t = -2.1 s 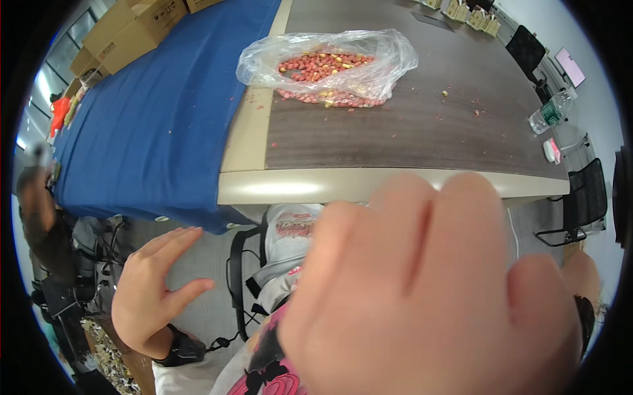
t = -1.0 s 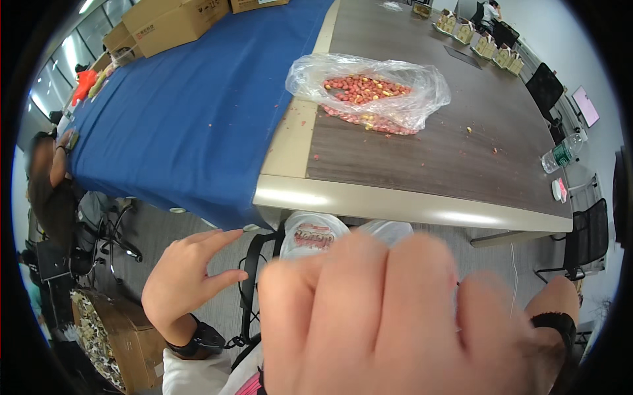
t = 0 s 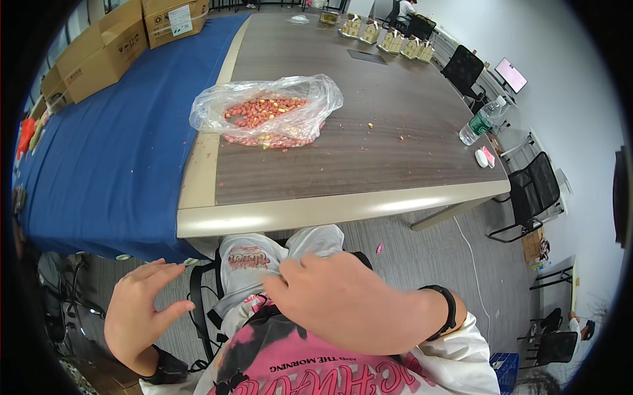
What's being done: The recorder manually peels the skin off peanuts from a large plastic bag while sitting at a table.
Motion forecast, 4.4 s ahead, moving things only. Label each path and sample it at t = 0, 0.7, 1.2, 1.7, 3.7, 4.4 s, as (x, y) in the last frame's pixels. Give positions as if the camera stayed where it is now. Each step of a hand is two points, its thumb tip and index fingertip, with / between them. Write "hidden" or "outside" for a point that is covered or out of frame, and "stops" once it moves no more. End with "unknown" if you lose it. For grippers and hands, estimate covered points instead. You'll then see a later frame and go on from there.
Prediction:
left hand: (193, 309)/(176, 268) (294, 370)/(279, 356) (278, 312)/(271, 307) (287, 304)/(280, 295) (329, 323)/(329, 312) (303, 278)/(306, 263)
right hand: (307, 301)/(298, 288) (345, 323)/(343, 302) (355, 302)/(361, 288) (342, 300)/(337, 283) (339, 288)/(337, 277) (339, 284)/(336, 270)

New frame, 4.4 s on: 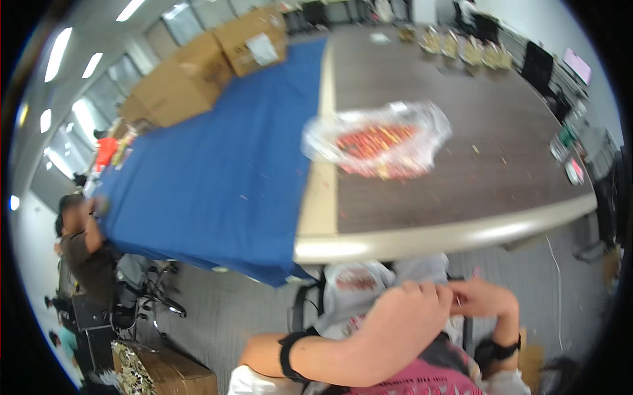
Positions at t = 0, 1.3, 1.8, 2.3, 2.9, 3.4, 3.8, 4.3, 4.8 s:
left hand: (420, 308)/(425, 295) (388, 264)/(383, 248) (384, 230)/(370, 207) (368, 217)/(363, 196) (407, 144)/(410, 127) (399, 132)/(387, 130) (393, 140)/(384, 129) (399, 138)/(384, 131) unknown
right hand: (443, 313)/(442, 299) (388, 362)/(392, 337) (400, 329)/(387, 299) (394, 256)/(376, 226) (405, 196)/(390, 173) (402, 198)/(387, 181) (390, 201)/(379, 186) (394, 211)/(372, 190) (397, 210)/(382, 196)

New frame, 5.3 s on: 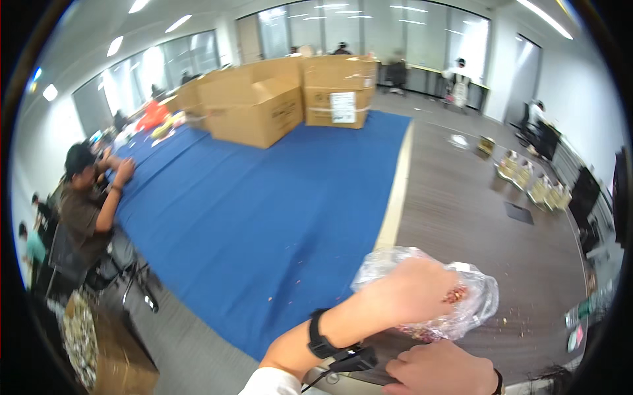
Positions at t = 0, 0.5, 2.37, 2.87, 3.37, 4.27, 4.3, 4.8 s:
left hand: (451, 305)/(446, 287) (431, 297)/(427, 266) (409, 284)/(412, 262) (441, 313)/(441, 295) (482, 346)/(479, 320) (457, 306)/(459, 285) (461, 308)/(462, 288) (456, 316)/(456, 292)
right hand: (392, 390)/(400, 375) outside/(403, 387) outside outside (372, 353)/(382, 351) outside outside outside

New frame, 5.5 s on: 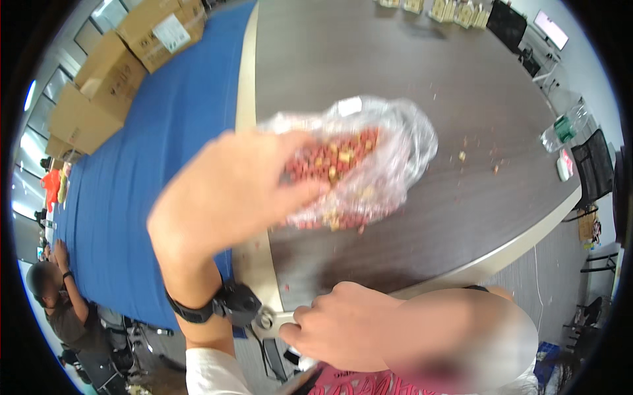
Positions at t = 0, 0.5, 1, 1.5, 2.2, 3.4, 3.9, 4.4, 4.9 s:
red-skinned peanut: hidden hidden hidden hidden hidden (328, 96) (330, 88) (336, 105) (335, 110)
left hand: (315, 185)/(304, 145) (317, 184)/(321, 154) (308, 190)/(319, 180) (290, 160)/(303, 143) (292, 142)/(297, 142) (314, 104)/(327, 94) (313, 104)/(317, 79) (318, 116)/(324, 98) (305, 118)/(318, 102)
right hand: (320, 334)/(314, 325) (430, 284)/(423, 257) (361, 174)/(354, 171) (351, 156)/(343, 146) (349, 136)/(338, 130) (343, 98)/(330, 73) (342, 89)/(335, 66) (346, 102)/(338, 81) (343, 107)/(337, 89)

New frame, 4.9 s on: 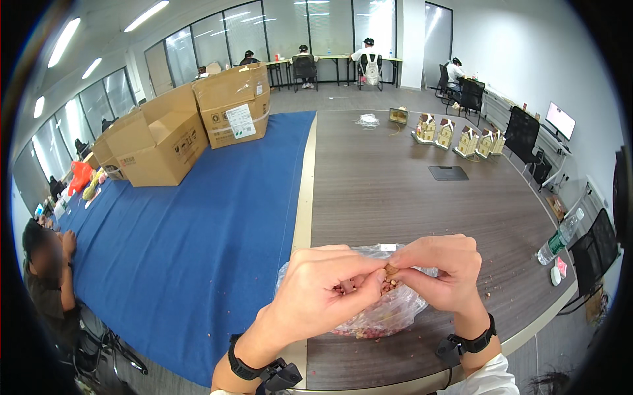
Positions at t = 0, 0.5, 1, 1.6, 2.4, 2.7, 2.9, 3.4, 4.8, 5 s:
red-skinned peanut: hidden hidden hidden hidden hidden hidden hidden (390, 275) (400, 288) (396, 288)
left hand: (375, 272)/(383, 265) (379, 273)/(386, 263) (382, 292)/(397, 283) (321, 282)/(314, 279) (330, 287)/(349, 285) (330, 290)/(349, 288) (329, 288)/(348, 286) (353, 282)/(365, 276) (381, 294)/(391, 280) (382, 294)/(389, 280)
right hand: (394, 268)/(394, 261) (393, 269)/(396, 261) (403, 290)/(408, 276) (429, 302)/(422, 282) (402, 265)/(395, 265) (400, 268)/(396, 266) (397, 267)/(394, 265) (389, 281)/(384, 268) (399, 288)/(404, 278) (400, 285)/(402, 276)

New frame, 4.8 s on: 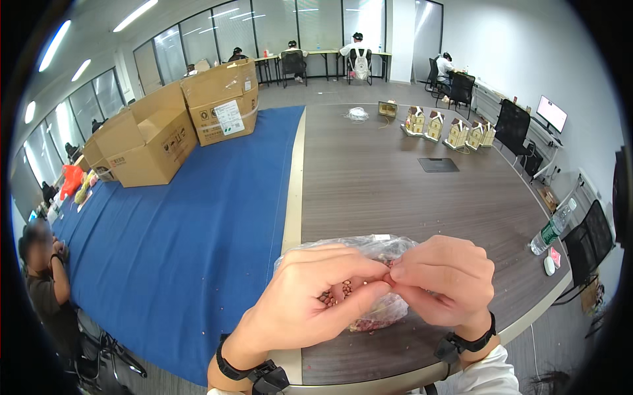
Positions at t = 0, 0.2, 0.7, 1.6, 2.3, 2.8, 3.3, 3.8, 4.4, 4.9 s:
left hand: (371, 285)/(381, 271) (372, 285)/(378, 271) (370, 286)/(379, 276) (371, 288)/(380, 275) (375, 298)/(385, 279) (372, 286)/(380, 270) (369, 283)/(374, 278) (373, 278)/(380, 266) (355, 259)/(366, 247) (356, 262)/(362, 245)
right hand: (389, 279)/(394, 268) (390, 276)/(391, 266) (393, 279)/(393, 268) (390, 279)/(392, 273) (393, 285)/(398, 278) (394, 274)/(395, 267) (387, 278)/(389, 269) (391, 274)/(392, 260) (411, 282)/(418, 254) (403, 267)/(393, 261)

